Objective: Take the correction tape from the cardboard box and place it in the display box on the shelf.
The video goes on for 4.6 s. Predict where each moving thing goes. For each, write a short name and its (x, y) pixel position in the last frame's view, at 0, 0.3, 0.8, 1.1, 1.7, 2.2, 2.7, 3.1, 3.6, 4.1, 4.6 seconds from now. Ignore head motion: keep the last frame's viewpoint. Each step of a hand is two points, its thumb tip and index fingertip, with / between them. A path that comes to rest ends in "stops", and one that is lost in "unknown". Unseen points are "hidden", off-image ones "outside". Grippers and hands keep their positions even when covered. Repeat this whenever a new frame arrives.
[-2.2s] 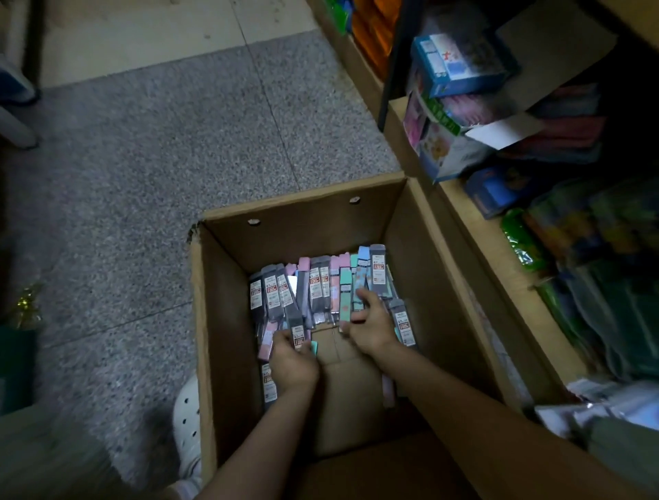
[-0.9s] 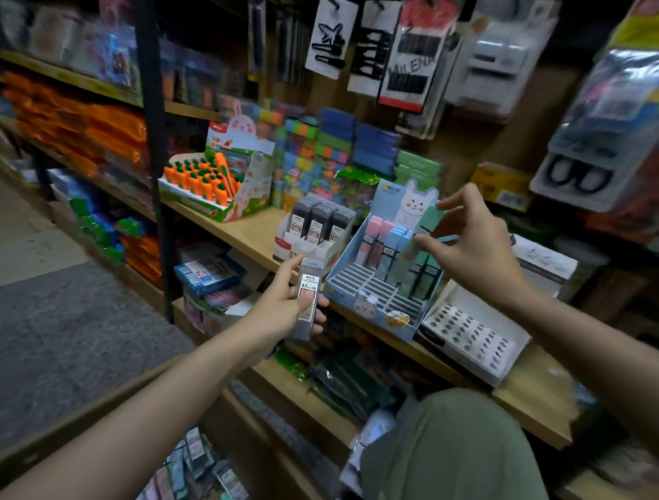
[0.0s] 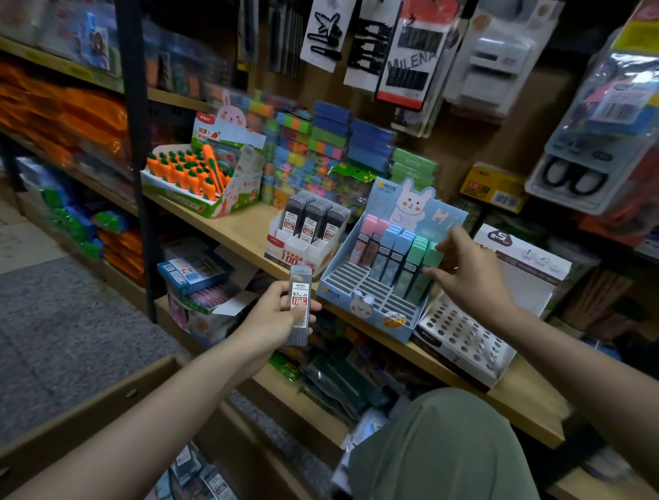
dark gray labeled case: (299, 304) (307, 304) (309, 294) (323, 228) (311, 211) (307, 229) stops
dark gray labeled case: (217, 485) (217, 485) (217, 485) (217, 485) (217, 485) (217, 485) (217, 485) (217, 485) (217, 485) (194, 495) outside
left hand: (303, 301)/(305, 285) (310, 300)/(315, 284) (309, 291)/(319, 283) (280, 276)/(272, 264) (323, 266)/(270, 225) (319, 273)/(269, 227) (259, 319)/(250, 296) outside outside outside outside
right hand: (422, 273)/(438, 255) (421, 273)/(433, 259) (320, 275)/(320, 254) (330, 207)/(335, 192) (316, 188)/(317, 181) (308, 217)/(315, 204) (284, 267)/(272, 258) (212, 451)/(209, 446) outside/(199, 479) outside/(196, 481) outside/(192, 473)

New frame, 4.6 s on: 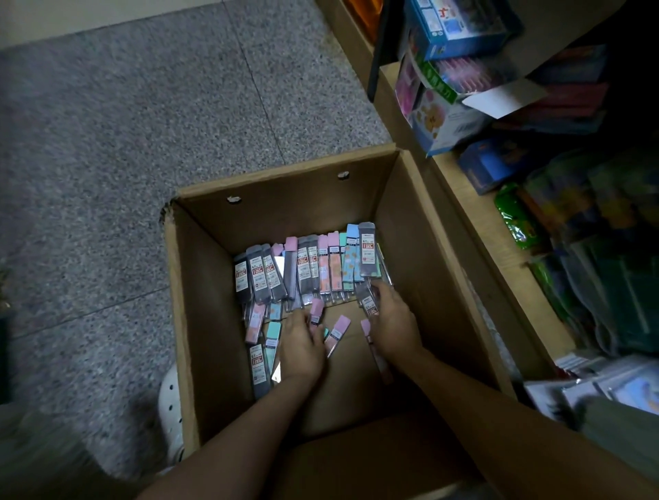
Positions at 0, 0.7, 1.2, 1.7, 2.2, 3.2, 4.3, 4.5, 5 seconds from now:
dark gray labeled case: (368, 301) (372, 315) (448, 267) outside hidden outside outside stops
pink-capped slim case: (336, 335) (337, 338) (396, 260) outside outside outside hidden hidden hidden
pink-capped slim case: (316, 312) (346, 327) hidden hidden hidden hidden hidden hidden hidden
left hand: (317, 324)/(312, 319) (347, 323)/(338, 310) (423, 251)/(427, 246) outside outside outside outside outside outside
right hand: (372, 317)/(374, 280) (374, 317)/(380, 278) (451, 275)/(498, 216) unknown

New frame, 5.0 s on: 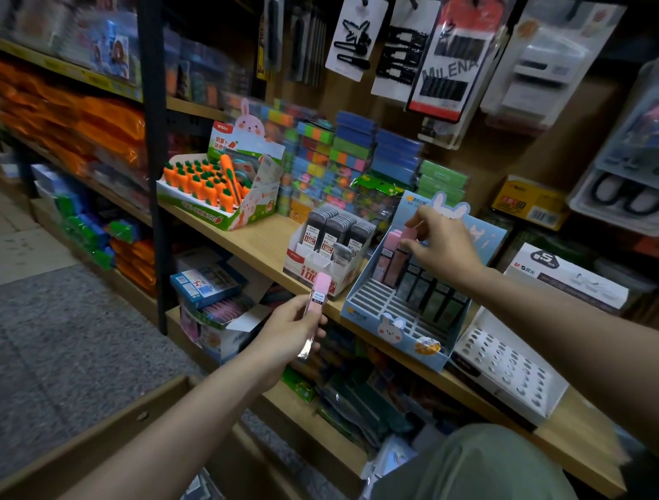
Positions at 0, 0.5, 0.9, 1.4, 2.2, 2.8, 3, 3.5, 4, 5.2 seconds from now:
dark gray labeled case: (341, 258) (341, 258) (341, 258) (341, 258) (341, 258) (342, 259) (347, 250) stops
pink-capped slim case: (315, 307) (327, 300) (342, 299) (405, 242) (398, 266) hidden hidden hidden (397, 267) (397, 267)
left hand: (319, 302)/(327, 297) (326, 304)/(334, 298) (340, 303)/(349, 298) (348, 310)/(329, 287) (364, 296)/(347, 286) (333, 273)/(324, 251) (342, 291)/(333, 255) (336, 299)/(334, 255) (209, 437)/(217, 432) outside
right hand: (402, 240)/(407, 228) (406, 238)/(410, 238) (357, 282)/(359, 260) (409, 227)/(419, 211) (383, 250)/(398, 237) (332, 247)/(345, 233) (346, 232)/(349, 230) (355, 228)/(361, 225) (248, 395)/(241, 391) outside/(179, 474)

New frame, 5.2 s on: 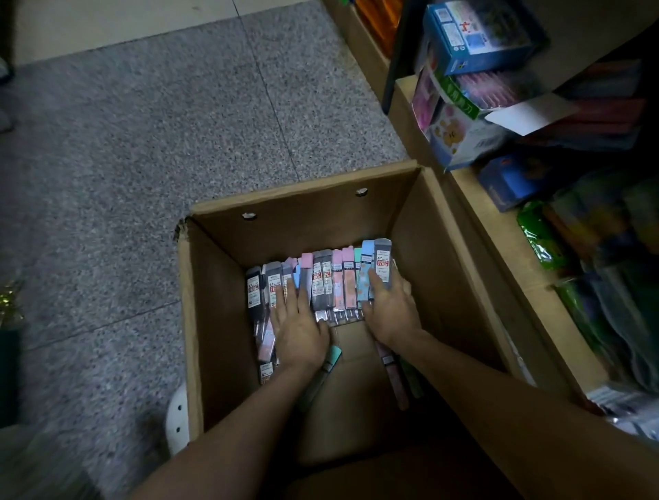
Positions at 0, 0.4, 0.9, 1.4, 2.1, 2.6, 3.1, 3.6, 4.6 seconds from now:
dark gray labeled case: (382, 264) (381, 263) (365, 269) (375, 292) hidden hidden hidden hidden hidden
pink-capped slim case: (306, 273) (306, 273) (311, 268) (327, 264) outside outside outside outside hidden
left hand: (321, 313)/(299, 278) (314, 305)/(300, 286) (316, 276)/(301, 270) (327, 261)/(331, 264) outside unknown
right hand: (363, 298)/(373, 263) (370, 283)/(376, 262) (361, 280)/(374, 258) (373, 285)/(388, 252) unknown

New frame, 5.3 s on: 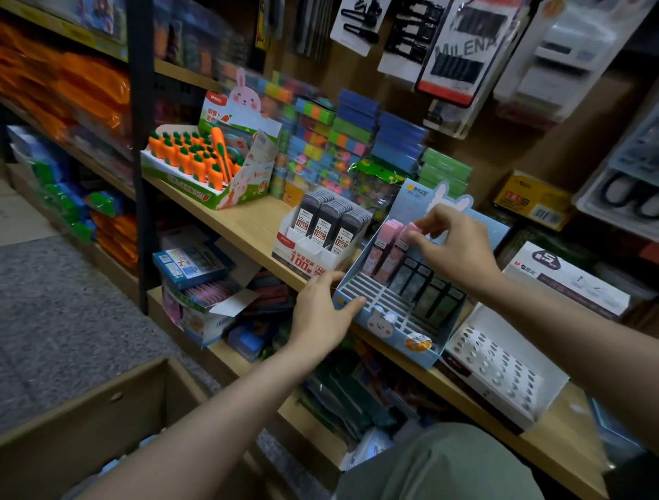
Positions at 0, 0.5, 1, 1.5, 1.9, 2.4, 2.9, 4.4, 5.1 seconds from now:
green-capped slim case: outside outside outside outside outside outside (177, 461) (452, 290) (451, 294)
green-capped slim case: outside outside outside outside outside outside (123, 461) (318, 325) (334, 325)
left hand: (363, 293)/(347, 271) (361, 294)/(346, 271) (280, 385)/(279, 385) outside outside outside (139, 445)/(148, 397) (327, 322)/(332, 282) (339, 318)/(344, 301)
right hand: (406, 229)/(417, 231) (404, 240)/(411, 238) (314, 355)/(304, 336) outside outside outside (170, 440)/(176, 406) (455, 270)/(473, 263) (440, 274)/(451, 257)

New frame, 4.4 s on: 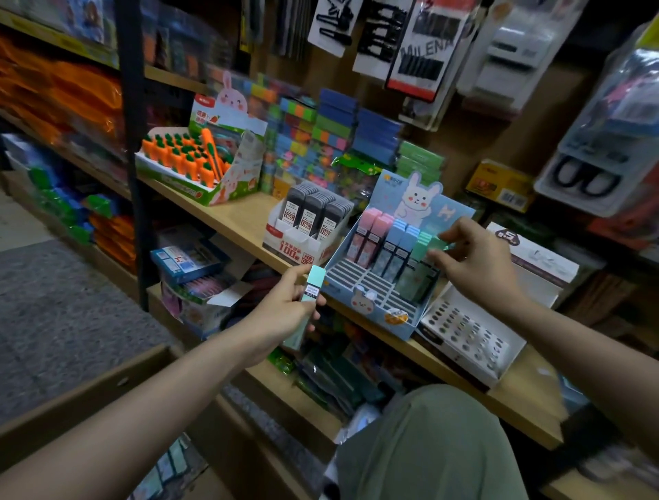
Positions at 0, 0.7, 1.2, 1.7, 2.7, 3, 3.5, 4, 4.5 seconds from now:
green-capped slim case: (306, 305) (319, 303) (355, 286) (436, 274) (422, 277) (422, 277) hidden hidden hidden
left hand: (314, 302)/(317, 266) (323, 297)/(328, 282) (345, 294)/(353, 293) (339, 288)/(324, 265) (339, 282)/(329, 264) (280, 360)/(282, 354) outside outside/(115, 469) outside/(107, 488)
right hand: (427, 251)/(441, 243) (414, 255)/(423, 239) (359, 271)/(366, 251) (442, 261)/(451, 245) (431, 270)/(444, 239) (297, 368)/(294, 356) (170, 491)/(167, 456) (155, 495)/(158, 449) (168, 470)/(173, 438)

